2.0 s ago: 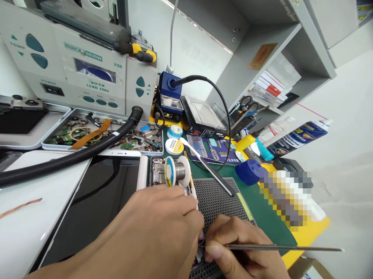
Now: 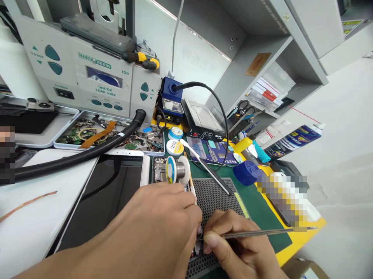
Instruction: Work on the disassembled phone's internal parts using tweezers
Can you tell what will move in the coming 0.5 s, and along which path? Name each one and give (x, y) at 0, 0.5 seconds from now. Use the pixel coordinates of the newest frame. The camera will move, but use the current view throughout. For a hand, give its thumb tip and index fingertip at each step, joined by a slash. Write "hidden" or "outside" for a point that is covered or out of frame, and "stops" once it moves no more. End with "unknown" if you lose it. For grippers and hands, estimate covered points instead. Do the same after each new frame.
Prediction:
metal tweezers: (261, 233) (273, 253)
right hand: (206, 234)/(209, 253) (204, 241)/(208, 256)

